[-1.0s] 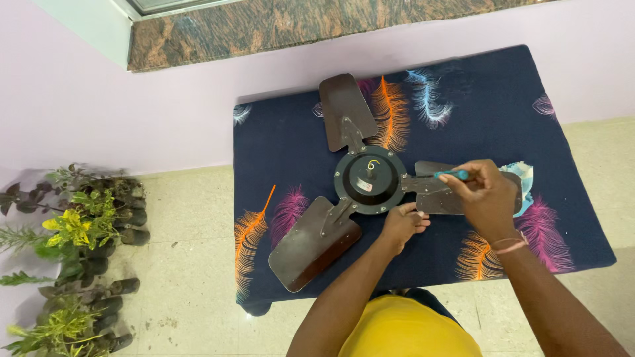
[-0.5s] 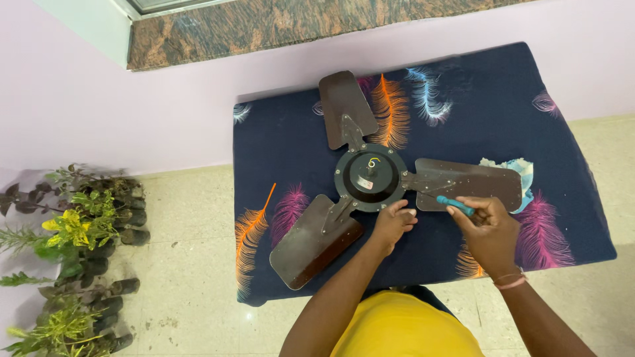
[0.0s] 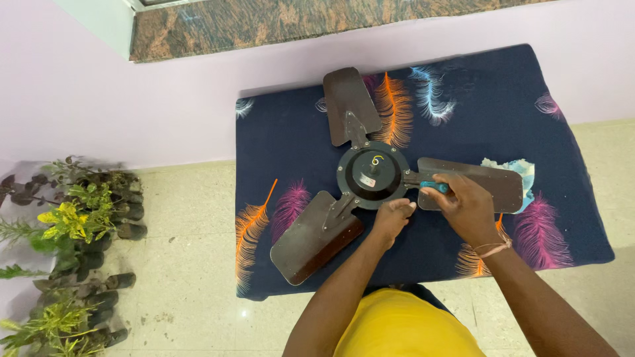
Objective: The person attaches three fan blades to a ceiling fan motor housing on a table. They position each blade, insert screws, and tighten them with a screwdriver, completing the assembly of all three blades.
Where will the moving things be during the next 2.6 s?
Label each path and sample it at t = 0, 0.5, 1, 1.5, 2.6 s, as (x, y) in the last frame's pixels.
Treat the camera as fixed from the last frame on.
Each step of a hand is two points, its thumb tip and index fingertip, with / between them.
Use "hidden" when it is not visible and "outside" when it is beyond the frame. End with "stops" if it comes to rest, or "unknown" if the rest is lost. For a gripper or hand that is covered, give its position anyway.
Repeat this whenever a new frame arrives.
teal-handled screwdriver: (429, 185) (431, 185) (429, 243) (439, 243) (415, 234)
left hand: (413, 205)/(410, 202) (391, 211)/(393, 215) (376, 212)/(380, 215) (390, 239)/(386, 227) (399, 265)/(393, 244)
right hand: (425, 193)/(437, 178) (428, 193)/(446, 188) (436, 257)/(450, 261) (445, 256)/(453, 248) (411, 257)/(412, 235)

